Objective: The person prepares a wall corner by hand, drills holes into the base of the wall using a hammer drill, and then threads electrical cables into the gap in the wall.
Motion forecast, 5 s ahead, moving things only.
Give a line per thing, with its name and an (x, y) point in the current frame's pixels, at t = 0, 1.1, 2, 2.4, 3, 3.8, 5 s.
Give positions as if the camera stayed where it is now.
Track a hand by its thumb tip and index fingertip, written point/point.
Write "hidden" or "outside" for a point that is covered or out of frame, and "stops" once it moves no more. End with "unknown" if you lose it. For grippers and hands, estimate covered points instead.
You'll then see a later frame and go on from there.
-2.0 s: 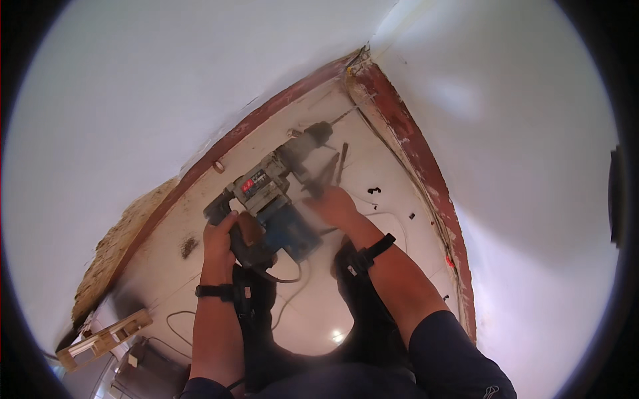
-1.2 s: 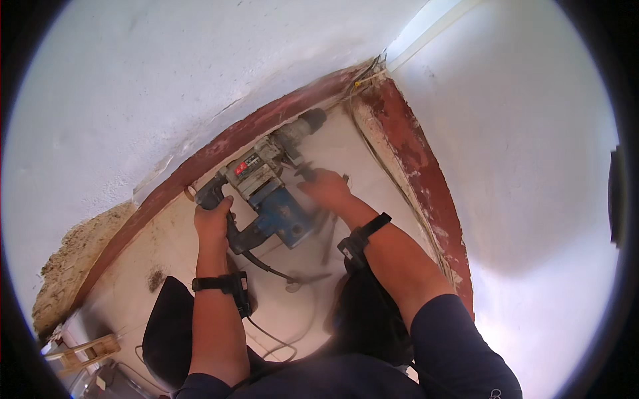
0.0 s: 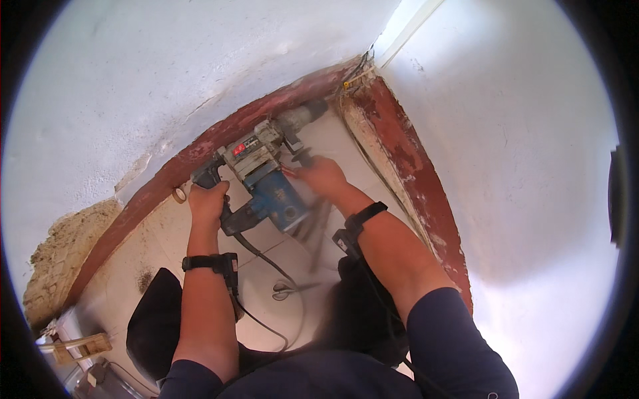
grey and blue hammer drill: (259, 165) (276, 147) (292, 138) (292, 136) (295, 136) (298, 135) (273, 152)
left hand: (226, 180)/(221, 182) (243, 164)/(240, 170) (262, 155)/(257, 160) (261, 155)/(257, 159) (265, 154)/(261, 162) (264, 156)/(261, 159) (244, 169)/(239, 173)
right hand: (294, 169)/(307, 175) (315, 153)/(323, 157) (328, 144)/(339, 146) (328, 143)/(337, 145) (330, 144)/(340, 147) (333, 144)/(343, 145) (315, 157)/(320, 156)

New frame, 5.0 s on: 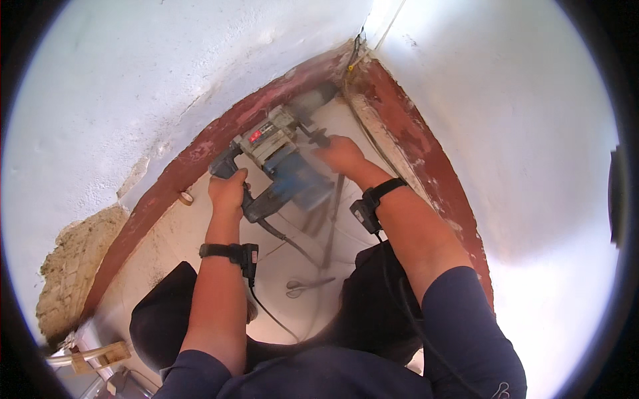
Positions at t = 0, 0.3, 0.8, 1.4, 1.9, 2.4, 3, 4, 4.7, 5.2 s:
grey and blue hammer drill: (274, 148) (255, 169) (218, 223) (280, 331) (318, 371) outside (358, 386) (341, 369) (346, 379) (346, 379)
left hand: (246, 167)/(241, 171) (230, 188)/(222, 189) (197, 245)/(190, 244) (216, 300)/(204, 291) (274, 346)/(262, 329) (275, 373)/(264, 357) (281, 356)/(268, 340) (288, 353)/(274, 339) (286, 360)/(276, 352) outside/(187, 390)
right hand: (317, 149)/(322, 148) (297, 167)/(311, 166) (269, 229)/(285, 227) (311, 346)/(317, 349) (282, 380)/(286, 377) (316, 397)/(311, 398) (328, 387)/(327, 390) (322, 376)/(318, 378) (317, 393)/(320, 388) outside

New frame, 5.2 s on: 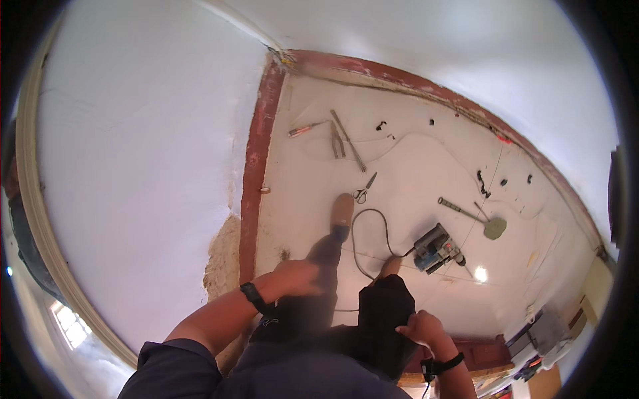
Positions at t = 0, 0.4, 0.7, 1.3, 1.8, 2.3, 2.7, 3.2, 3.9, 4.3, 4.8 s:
bundle of grey electrical cables with yellow tie: (349, 85) (349, 85) (349, 85) (349, 85) (328, 82) (323, 89) (320, 93) (313, 97) stops
white plastic strip: hidden hidden hidden (280, 86) (280, 86) (282, 86) (286, 89) (282, 82) (284, 80) (296, 80) (312, 80)
left hand: (317, 288)/(308, 279) (307, 285)/(302, 280) (312, 302)/(309, 300) (305, 135)/(303, 132) (290, 110)/(282, 103) (287, 112)/(284, 109) (291, 113)/(285, 110) (287, 103)/(285, 101) (288, 100)/(287, 98) (298, 99)/(297, 98) (306, 102)/(307, 101)
right hand: (399, 327)/(411, 323) (407, 299)/(415, 294) (417, 321)/(425, 314) (359, 126)/(362, 112) (350, 94)/(350, 82) (349, 99)/(351, 95) (348, 104)/(350, 101) stops

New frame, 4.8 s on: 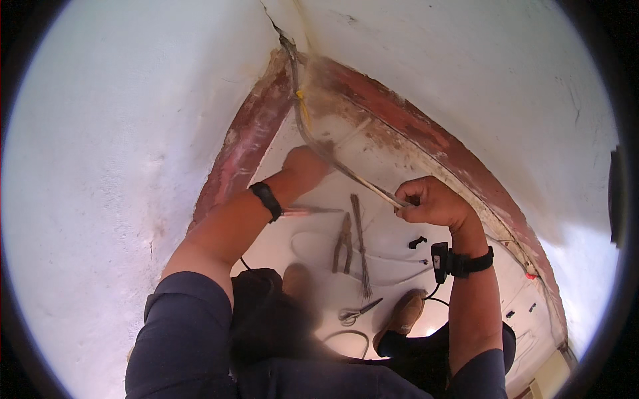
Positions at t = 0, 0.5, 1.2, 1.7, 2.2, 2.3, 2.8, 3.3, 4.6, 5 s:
bundle of grey electrical cables with yellow tie: (339, 167) (339, 168) (340, 167) (346, 162) (340, 162) (345, 164) (329, 166) (325, 166) (317, 147) (332, 140)
white plastic strip: (347, 138) (341, 129) (332, 119) (290, 127) (317, 157) stops
left hand: (316, 155)/(316, 154) (328, 154)/(331, 137) (311, 151)/(312, 137) (290, 158)/(289, 149) (304, 158)/(301, 145) (302, 128)/(301, 127) (309, 87)/(315, 93) (303, 90)/(315, 95) (294, 98)/(301, 97) (301, 102)/(301, 109)
right hand: (400, 213)/(398, 207) (401, 213)/(398, 207) (402, 212)/(400, 206) (408, 206)/(407, 202) (404, 204)/(404, 200) (403, 208)/(403, 204) (386, 221)/(386, 214) (350, 183)/(355, 175) (307, 95)/(306, 91) (318, 85)/(316, 79)

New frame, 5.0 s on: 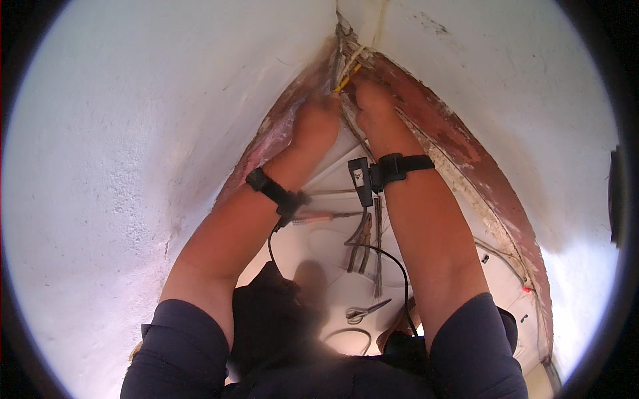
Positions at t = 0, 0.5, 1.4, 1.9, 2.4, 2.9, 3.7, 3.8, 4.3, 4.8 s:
bundle of grey electrical cables with yellow tie: (357, 138) (382, 149) (389, 140) (393, 144) (392, 152) stops
left hand: (333, 96)/(330, 103) (351, 90)/(342, 96) (344, 74)/(353, 82) (350, 74)/(354, 85) (334, 151)/(327, 147) (345, 121)/(347, 106) (339, 115)/(339, 103) (338, 113)/(341, 101) (335, 136)/(337, 132) (321, 164)/(308, 160)
right hand: (345, 79)/(343, 73) (455, 156)/(447, 134) (599, 244)/(605, 219) (601, 243)/(608, 214) (601, 224)/(600, 203) (598, 232)/(602, 205) (599, 239)/(601, 209) (600, 239)/(602, 209) (597, 230)/(604, 200) unknown

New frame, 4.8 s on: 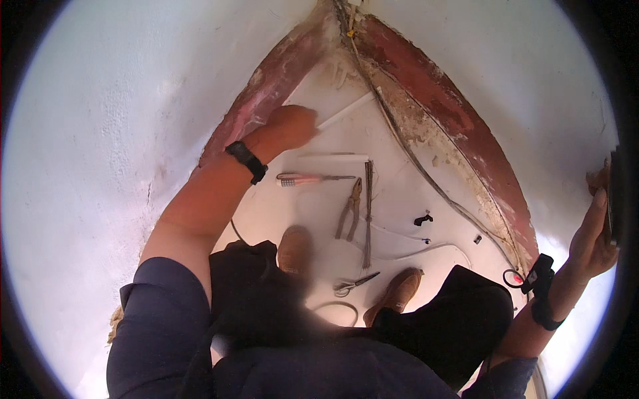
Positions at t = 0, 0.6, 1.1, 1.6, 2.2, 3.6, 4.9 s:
orange-handled screwdriver: (310, 179) (310, 179) (310, 179) (310, 179) (310, 179) (282, 165) (274, 124)
left hand: (317, 128)/(305, 123) (271, 174)/(267, 169) (302, 168)/(299, 156) (316, 169)/(310, 147) (324, 160)/(317, 150) (257, 173)/(271, 172) (251, 137)/(269, 145)

